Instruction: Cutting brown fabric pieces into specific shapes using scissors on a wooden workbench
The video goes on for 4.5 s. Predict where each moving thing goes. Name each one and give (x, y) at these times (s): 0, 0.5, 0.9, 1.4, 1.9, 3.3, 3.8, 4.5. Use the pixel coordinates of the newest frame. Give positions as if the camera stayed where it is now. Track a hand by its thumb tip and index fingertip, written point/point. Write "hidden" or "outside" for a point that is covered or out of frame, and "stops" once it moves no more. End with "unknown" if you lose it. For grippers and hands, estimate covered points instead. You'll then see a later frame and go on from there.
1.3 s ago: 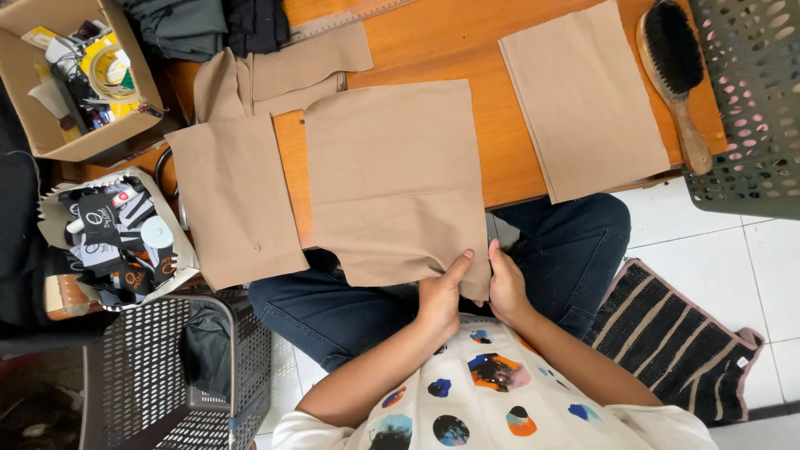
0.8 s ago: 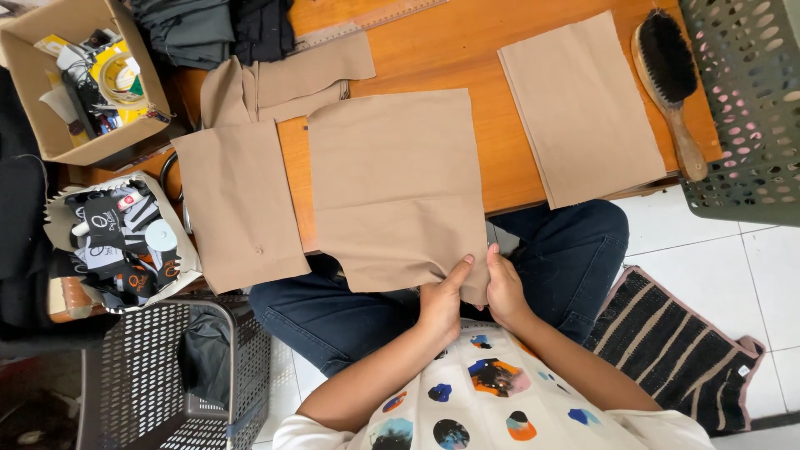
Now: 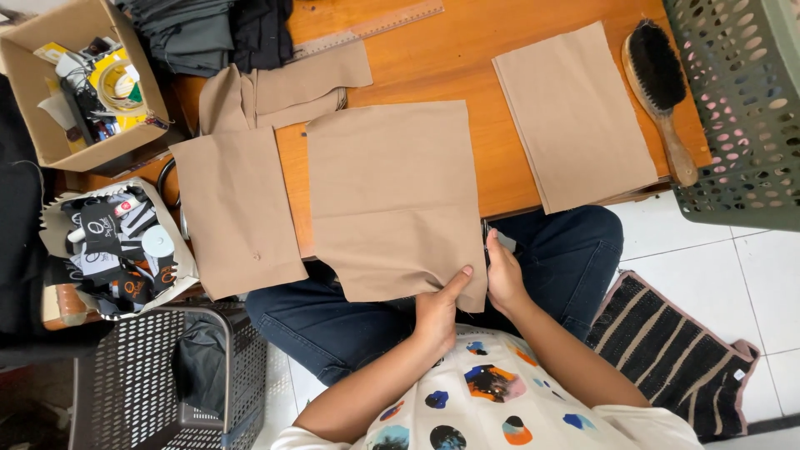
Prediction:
left hand: (481, 267)/(460, 259) (484, 270)/(464, 260) (482, 276)/(462, 262) (482, 275)/(460, 262) (483, 278)/(461, 265) (482, 278)/(460, 265) (482, 278)/(460, 264) (472, 285)/(465, 268)
right hand: (497, 226)/(469, 250) (492, 221)/(462, 246) (493, 222)/(467, 249) (494, 222)/(462, 254) (493, 224)/(470, 251) (496, 223)/(468, 256) (497, 226)/(466, 252) (492, 225)/(466, 233)

